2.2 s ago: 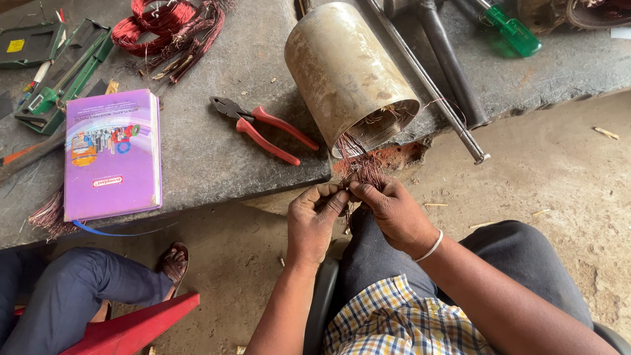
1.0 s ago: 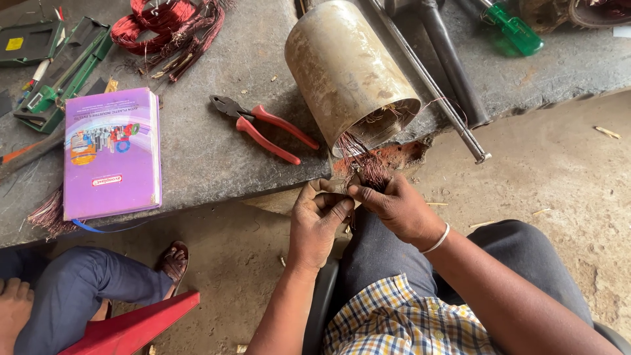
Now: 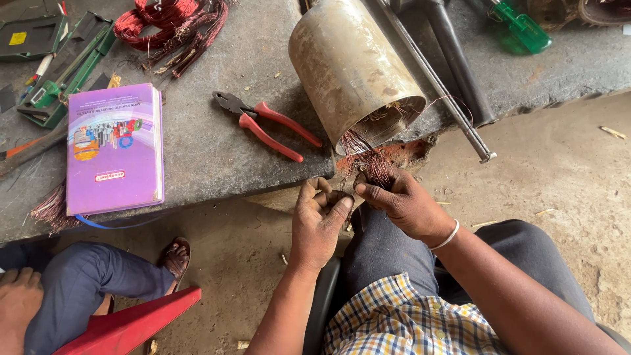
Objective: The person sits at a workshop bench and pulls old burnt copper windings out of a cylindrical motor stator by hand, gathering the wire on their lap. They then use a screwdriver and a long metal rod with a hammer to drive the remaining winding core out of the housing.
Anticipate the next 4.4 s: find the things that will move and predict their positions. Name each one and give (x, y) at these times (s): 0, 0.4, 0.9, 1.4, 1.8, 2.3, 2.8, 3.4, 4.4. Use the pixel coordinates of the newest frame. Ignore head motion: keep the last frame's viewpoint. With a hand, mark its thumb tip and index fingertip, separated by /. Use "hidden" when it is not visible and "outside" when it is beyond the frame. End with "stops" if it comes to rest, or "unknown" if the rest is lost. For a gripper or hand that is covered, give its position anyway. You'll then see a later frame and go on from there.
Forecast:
bundle of burnt copper winding wire: (373, 166) (372, 166) (373, 164) (374, 166) (373, 167) (370, 167) (370, 167) (369, 166) (357, 163)
left hand: (347, 197)/(332, 189) (349, 199)/(337, 186) (344, 197)/(346, 194) (344, 198)/(347, 192) (343, 197)/(345, 193) (346, 198)/(346, 193) (344, 200)/(345, 196) (337, 199)/(339, 199) (372, 175)/(369, 180)
right hand: (358, 188)/(369, 202) (357, 189)/(359, 196) (364, 184)/(363, 194) (358, 190)/(361, 198) (357, 188)/(359, 194) (354, 187)/(355, 199) (353, 186)/(348, 192) (357, 182)/(364, 197) (360, 231)/(366, 182)

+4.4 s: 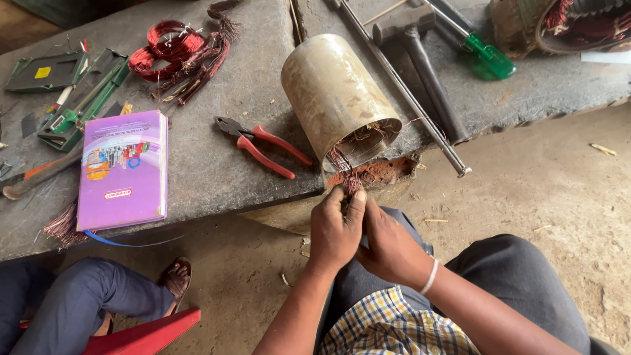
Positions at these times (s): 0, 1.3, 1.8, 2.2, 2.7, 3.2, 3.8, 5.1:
beige cylindrical motor stator: (339, 101) (339, 101) (339, 101) (339, 101) (352, 102) (354, 94) (354, 90) (351, 98)
green-handled screwdriver: (473, 41) (473, 41) (466, 51) (513, 151) (412, 215) (401, 206) (395, 198) (394, 191)
right hand: (353, 247)/(357, 199) (469, 73)/(492, 38) (467, 72)/(485, 65) (503, 198)/(508, 181) (433, 253)/(426, 239) (416, 234)/(408, 230) (401, 227)/(403, 213) (395, 217)/(400, 216)

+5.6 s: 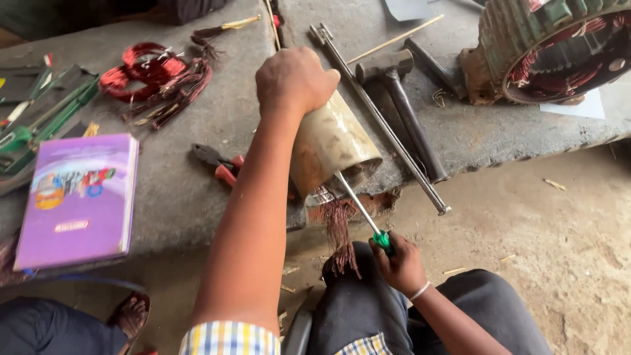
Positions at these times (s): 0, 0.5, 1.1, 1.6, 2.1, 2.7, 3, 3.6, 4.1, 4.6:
beige cylindrical motor stator: (327, 136) (327, 141) (339, 128) (333, 133) (325, 124) (337, 132) (339, 132) (327, 128) (330, 132) (333, 134)
green-handled screwdriver: (373, 225) (370, 223) (376, 235) (371, 252) (362, 233) (364, 232) (366, 235) (371, 233) (372, 231) (376, 255)
left hand: (330, 73)/(311, 76) (337, 78)/(316, 74) (331, 67)/(322, 70) (324, 71)/(317, 75) (323, 61)/(312, 62) (337, 69)/(327, 63) (347, 74)/(329, 66) (329, 66)/(320, 63) (331, 68)/(319, 61) (332, 67)/(316, 54)
right hand: (373, 246)/(381, 246) (375, 245)/(380, 239) (391, 260)/(381, 269) (389, 277)/(379, 295) (366, 260)/(365, 263) (362, 253)/(373, 259) (360, 256)/(372, 258) (372, 260)/(381, 266) (372, 259)/(386, 263) (380, 283)/(386, 282)

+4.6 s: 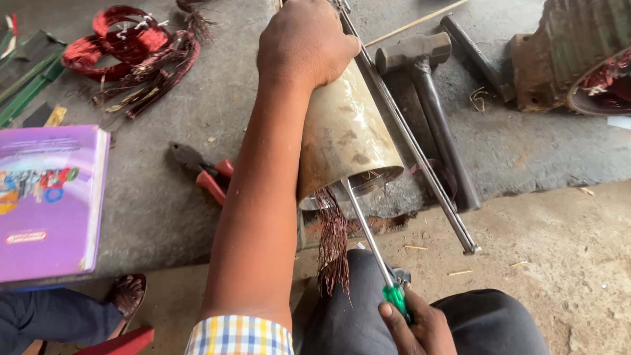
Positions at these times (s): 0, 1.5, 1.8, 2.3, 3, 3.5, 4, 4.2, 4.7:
beige cylindrical motor stator: (342, 126) (338, 118) (345, 141) (339, 127) (342, 126) (344, 120) (363, 139) (353, 120) (363, 128)
green-handled screwdriver: (381, 264) (375, 243) (372, 248) (375, 239) (360, 267) (546, 279) (487, 82) stops
long steel rod: (399, 120) (399, 120) (399, 120) (399, 120) (399, 120) (399, 120) (410, 131) (427, 147) (551, 108)
left hand: (347, 45)/(328, 27) (346, 40)/(338, 35) (362, 51)/(341, 44) (353, 56)/(339, 61) (355, 48)/(339, 45) (372, 61)/(354, 57) (422, 89)/(417, 87) (423, 109)/(425, 84) (398, 185)/(420, 78)
right hand: (382, 297)/(388, 294) (377, 277)/(386, 284) (369, 268)/(377, 266) (376, 265)/(380, 262) (379, 274)/(365, 295) (510, 305)/(517, 292) (448, 202)/(467, 169) (449, 194)/(455, 171) (583, 246)/(555, 235)

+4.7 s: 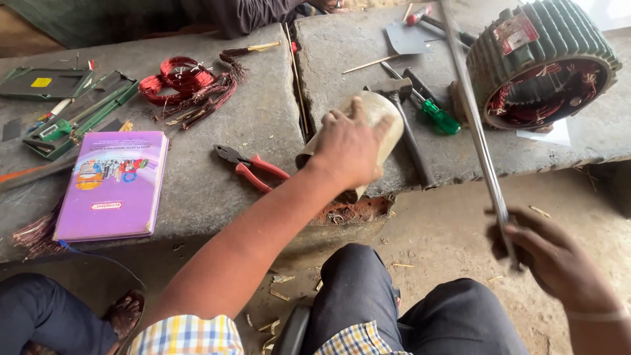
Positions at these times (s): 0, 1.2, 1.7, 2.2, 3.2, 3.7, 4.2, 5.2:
beige cylindrical motor stator: (353, 143) (346, 129) (357, 131) (315, 161) (275, 162) (260, 166) (258, 168) (284, 150)
long steel rod: (475, 128) (414, 59) (432, 54) (432, 124) (385, 254) (359, 255) (388, 228) (478, 234)
red-handled pliers: (248, 167) (248, 170) (211, 157) stops
left hand: (379, 180)/(389, 108) (295, 197)/(274, 179) (354, 163)/(333, 160) (264, 139)/(270, 151) (226, 123)/(246, 121) (212, 130)/(237, 125) (204, 140)/(225, 130) (467, 215)/(494, 197)
right hand: (509, 220)/(493, 218) (398, 95)/(398, 92) (402, 105)/(405, 106) (372, 164)/(366, 162) (486, 335)/(479, 299) (466, 330)/(440, 293) (446, 264)/(415, 229) (488, 207)/(489, 187)

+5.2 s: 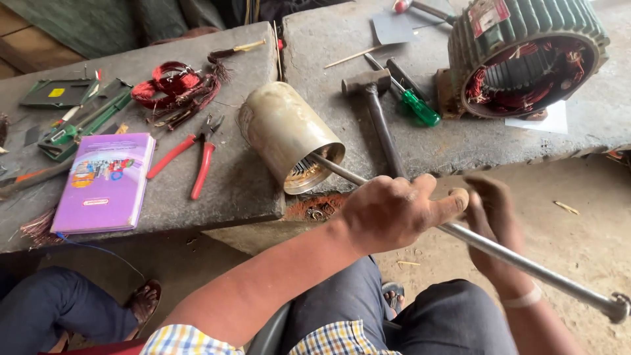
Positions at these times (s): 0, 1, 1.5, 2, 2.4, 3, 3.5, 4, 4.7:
long steel rod: (454, 229) (391, 251) (375, 258) (362, 230) (339, 239) (308, 248) (315, 244) (338, 226) (333, 209)
dark metal hammer: (380, 120) (375, 111) (444, 196) (469, 328) (465, 327) outside outside outside outside
left hand: (437, 209)/(463, 191) (395, 223)/(389, 215) (389, 221)/(365, 219) (379, 202)/(356, 205) (354, 203)/(348, 195) (345, 243)/(326, 222) (356, 236)/(339, 224) (363, 200)/(349, 198) (348, 172)/(355, 168)
right hand: (468, 201)/(470, 180) (374, 145)/(395, 124) (438, 222)/(438, 221) (442, 331)/(442, 326) (474, 347)/outside (439, 349)/(447, 349) outside outside (413, 304)/(419, 305)

